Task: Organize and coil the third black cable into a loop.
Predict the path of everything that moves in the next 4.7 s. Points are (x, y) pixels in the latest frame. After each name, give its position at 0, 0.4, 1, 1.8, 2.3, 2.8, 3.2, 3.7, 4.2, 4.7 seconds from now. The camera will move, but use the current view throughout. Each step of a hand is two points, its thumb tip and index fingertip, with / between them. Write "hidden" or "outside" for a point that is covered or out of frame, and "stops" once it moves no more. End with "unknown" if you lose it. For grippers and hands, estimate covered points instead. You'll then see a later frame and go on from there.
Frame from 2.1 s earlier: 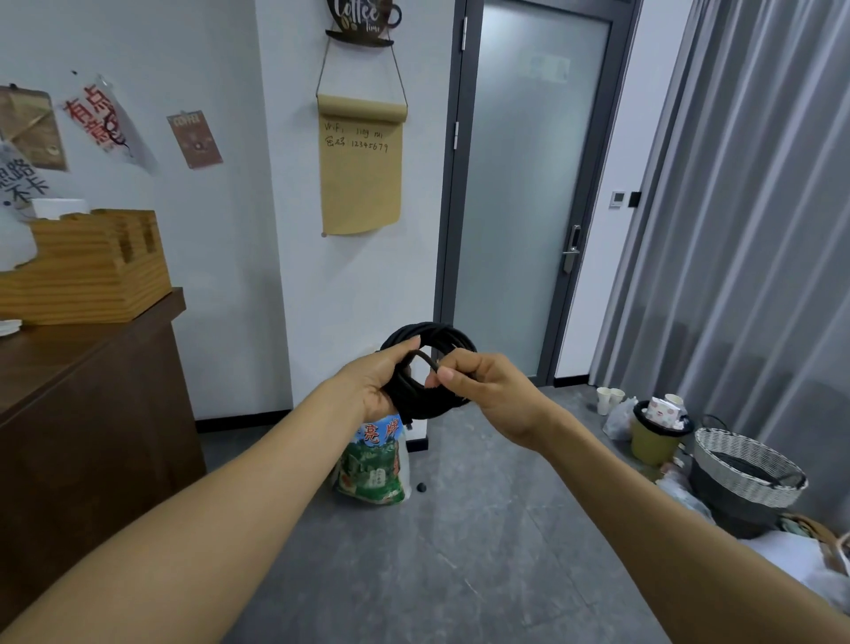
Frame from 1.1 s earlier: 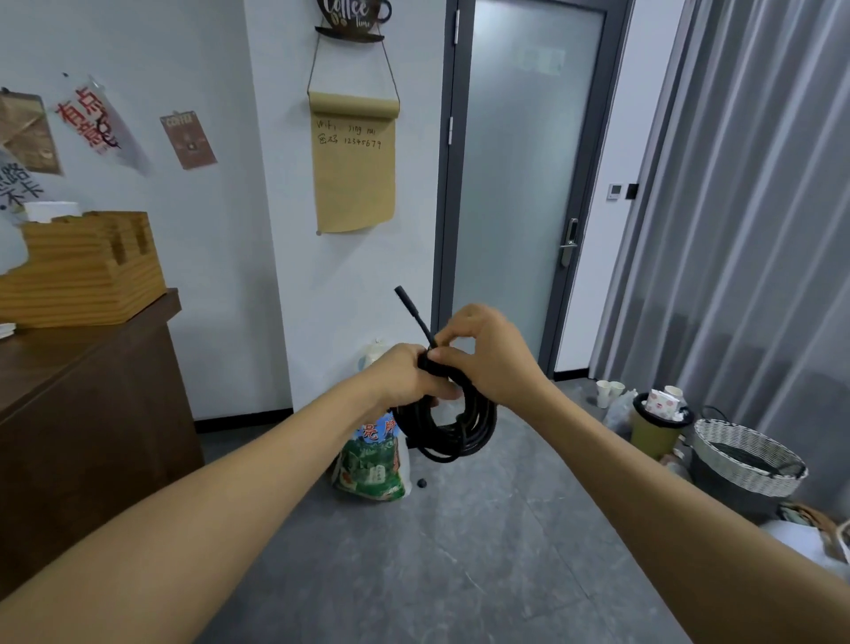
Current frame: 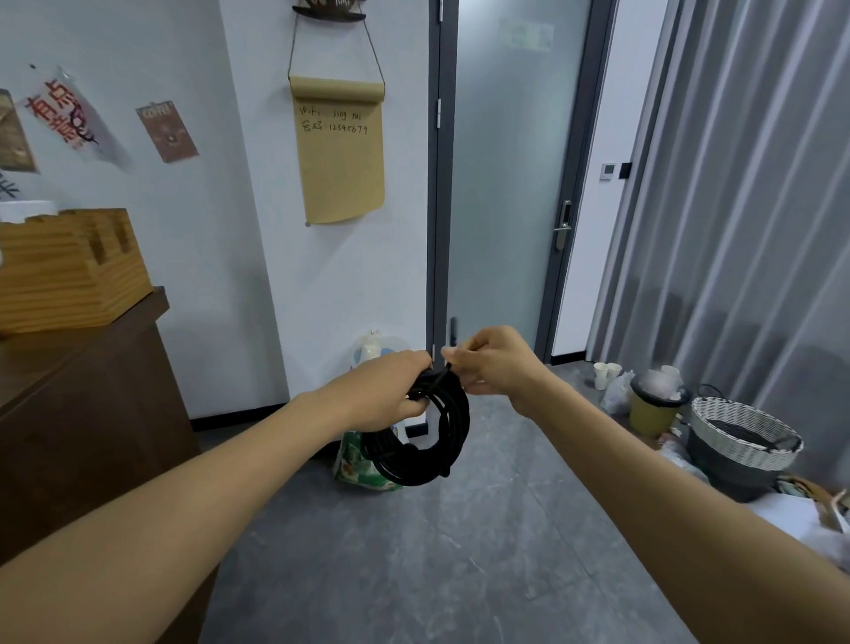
long black coiled cable: (417, 429) (421, 410) (422, 394) (416, 374) (446, 377) (434, 393) (434, 395) (418, 390) (405, 401) (407, 404)
left hand: (431, 396)/(424, 385) (432, 380)/(425, 368) (446, 366)/(428, 350) (417, 350)/(415, 337) (419, 354)/(435, 353) (431, 365)/(440, 359) (426, 356)/(426, 344) (399, 325)/(397, 317) (380, 355)/(368, 360) (386, 366)/(380, 360)
right hand: (442, 350)/(457, 363) (440, 330)/(458, 365) (435, 363)/(425, 349) (427, 315)/(410, 342) (445, 327)/(451, 361) (438, 335)/(445, 339) (425, 337)/(413, 343) (414, 333)/(409, 334) (395, 345)/(392, 339) (398, 355)/(395, 348)

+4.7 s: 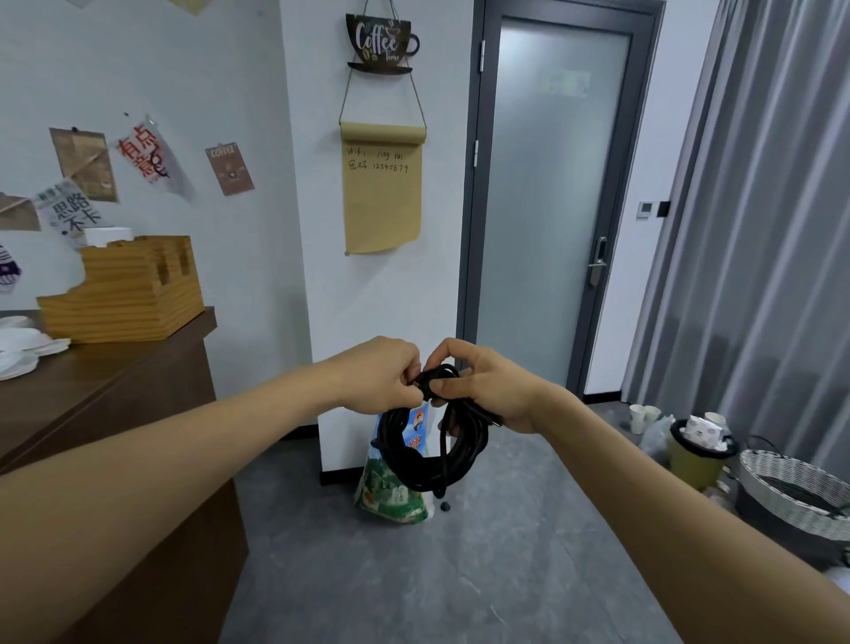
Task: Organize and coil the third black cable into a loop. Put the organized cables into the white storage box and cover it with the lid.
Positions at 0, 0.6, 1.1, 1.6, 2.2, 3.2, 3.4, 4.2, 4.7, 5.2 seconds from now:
long black coiled cable: (434, 432) (467, 431) (477, 416) (476, 410) (480, 401) (486, 407) (480, 401) (442, 473) (364, 602) outside
left hand: (416, 393)/(411, 387) (442, 388)/(444, 386) (464, 371)/(467, 368) (475, 356)/(476, 347) (472, 346)/(469, 338) (483, 359)/(494, 345) (477, 354)/(485, 343) (419, 429)/(443, 463) (348, 590)/(346, 586) outside
right hand: (428, 383)/(426, 376) (459, 381)/(454, 373) (487, 374)/(490, 363) (487, 358)/(496, 353) (482, 342)/(493, 329) (493, 350)/(492, 359) (509, 342)/(493, 361) (455, 471)/(448, 435) (403, 606)/(408, 617) outside

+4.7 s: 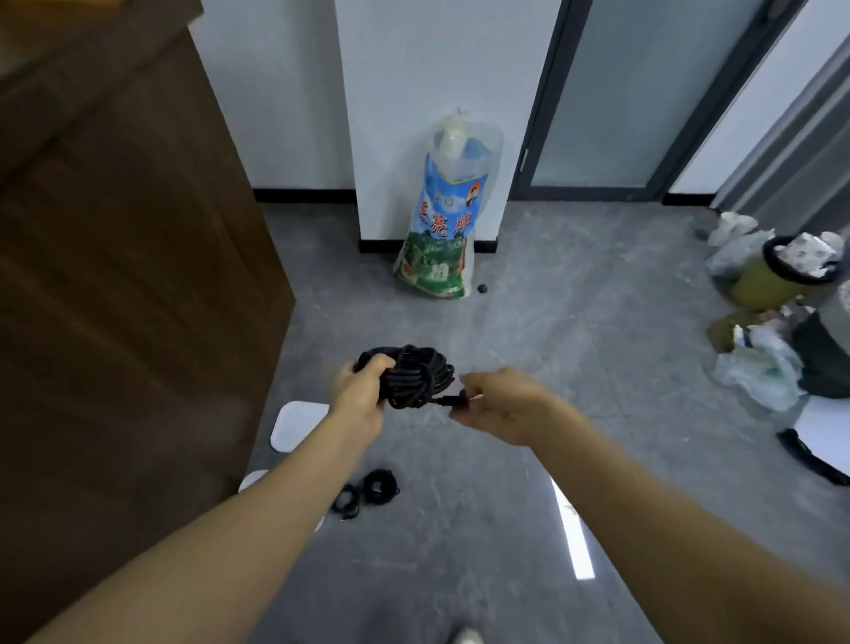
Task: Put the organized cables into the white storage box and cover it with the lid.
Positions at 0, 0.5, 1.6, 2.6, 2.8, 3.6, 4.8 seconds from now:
long black coiled cable: (409, 376) (314, 445) (279, 495) (266, 496) (274, 500) stops
small black coiled cable: (347, 501) (347, 501) (347, 501) (347, 501) (347, 501) (361, 488) (265, 480)
left hand: (393, 365)/(390, 359) (296, 450)/(295, 419) (239, 524)/(236, 504) (293, 491)/(289, 476) (342, 491)/(342, 478) (365, 501)/(361, 490) (266, 519)/(265, 506)
right hand: (456, 390)/(462, 403) (320, 432)/(334, 441) (286, 493)/(293, 497) (332, 470)/(333, 464) (373, 474)/(378, 470) (380, 479)/(388, 483) (276, 491)/(271, 488)

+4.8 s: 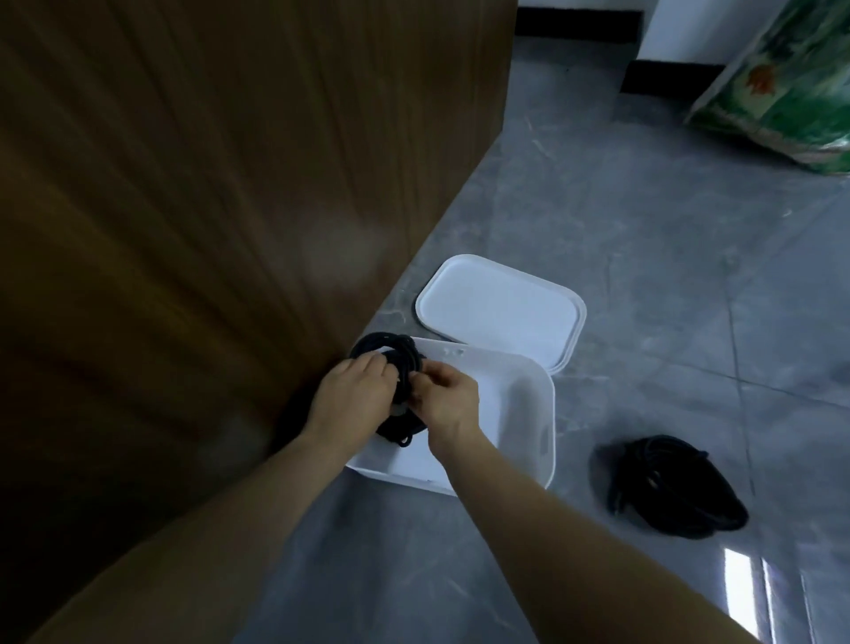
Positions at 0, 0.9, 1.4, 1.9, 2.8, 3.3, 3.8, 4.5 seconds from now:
medium black coiled cable: (677, 486) (677, 486) (679, 488) (674, 449) (449, 378) (458, 372) (448, 351) (505, 352)
left hand: (370, 438)/(378, 408) (458, 380)/(455, 354) (686, 470)/(621, 429) (649, 436)/(639, 425) (423, 383)/(423, 376) (441, 369)/(445, 363) (437, 359)/(438, 363) (477, 329)/(489, 345)
right hand: (411, 383)/(404, 370) (508, 372)/(507, 362) (756, 483)/(783, 467) (748, 439)/(722, 455) (503, 368)/(503, 359) (515, 359)/(504, 367) (546, 353)/(546, 372) (545, 365)/(540, 364)

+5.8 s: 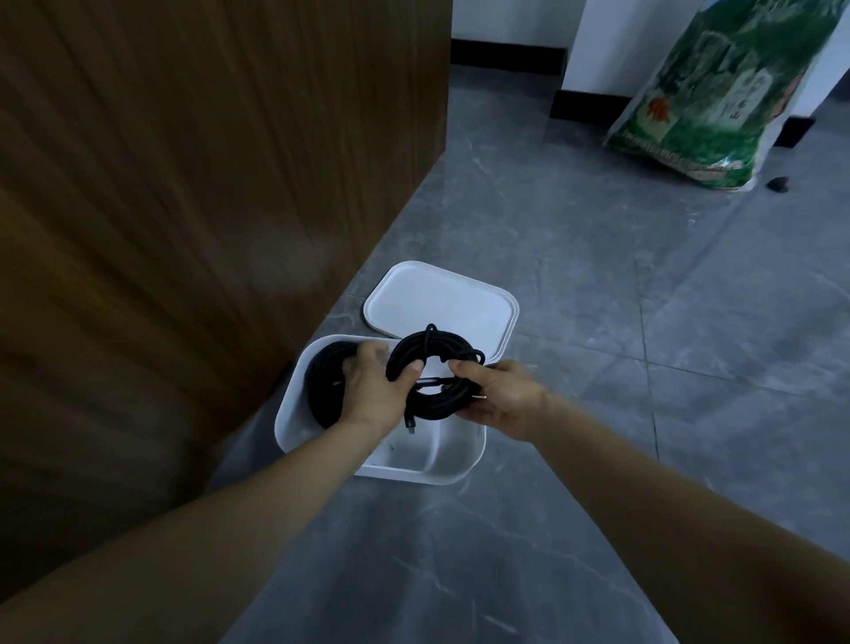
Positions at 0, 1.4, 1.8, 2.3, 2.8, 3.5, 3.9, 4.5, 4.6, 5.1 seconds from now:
medium black coiled cable: (434, 374) (438, 412) (433, 423) (433, 423) (433, 423) (433, 423) (433, 423) (433, 423) (433, 423) hidden
white box lid: (441, 307) (441, 307) (441, 307) (451, 315) (513, 327) (521, 326) (505, 272) (427, 349) (406, 349) (389, 384)
left hand: (416, 363)/(391, 350) (422, 379)/(416, 374) (419, 345)/(425, 319) (423, 367)/(425, 340) (433, 445)/(435, 407) (435, 436)/(441, 409) (391, 321)/(372, 295) (314, 295)/(322, 319) (295, 312)/(302, 333) (285, 375)/(279, 380)
right hand: (443, 366)/(448, 373) (502, 368)/(504, 378) (484, 366)/(479, 353) (497, 369)/(488, 371) (550, 376)/(539, 360) (589, 362)/(578, 336) (598, 274)/(599, 267) (526, 301)/(524, 310) (483, 338)/(498, 337) (463, 384)/(486, 378)

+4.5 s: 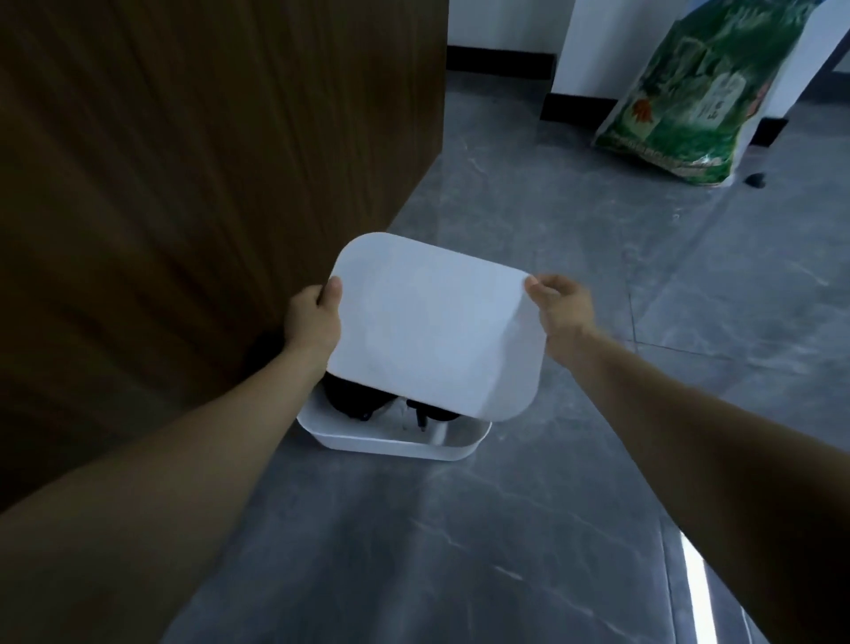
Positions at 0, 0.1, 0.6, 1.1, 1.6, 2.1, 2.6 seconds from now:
white box lid: (436, 325) (415, 327) (398, 360) (399, 381) (395, 382) (406, 335) (398, 298)
white storage box: (394, 418) (394, 418) (394, 418) (394, 418) (393, 443) (404, 392) (394, 352)
left hand: (333, 275)/(338, 299) (314, 292)/(320, 313) (304, 353)/(296, 360) (310, 381)/(308, 363) (394, 459)/(400, 401) (377, 376)/(403, 345) (350, 333)/(386, 306)
right hand: (525, 278)/(523, 286) (486, 314)/(499, 314) (468, 358)/(489, 354) (483, 390)/(491, 384) (439, 454)/(436, 392) (469, 382)/(449, 355) (421, 338)/(427, 327)

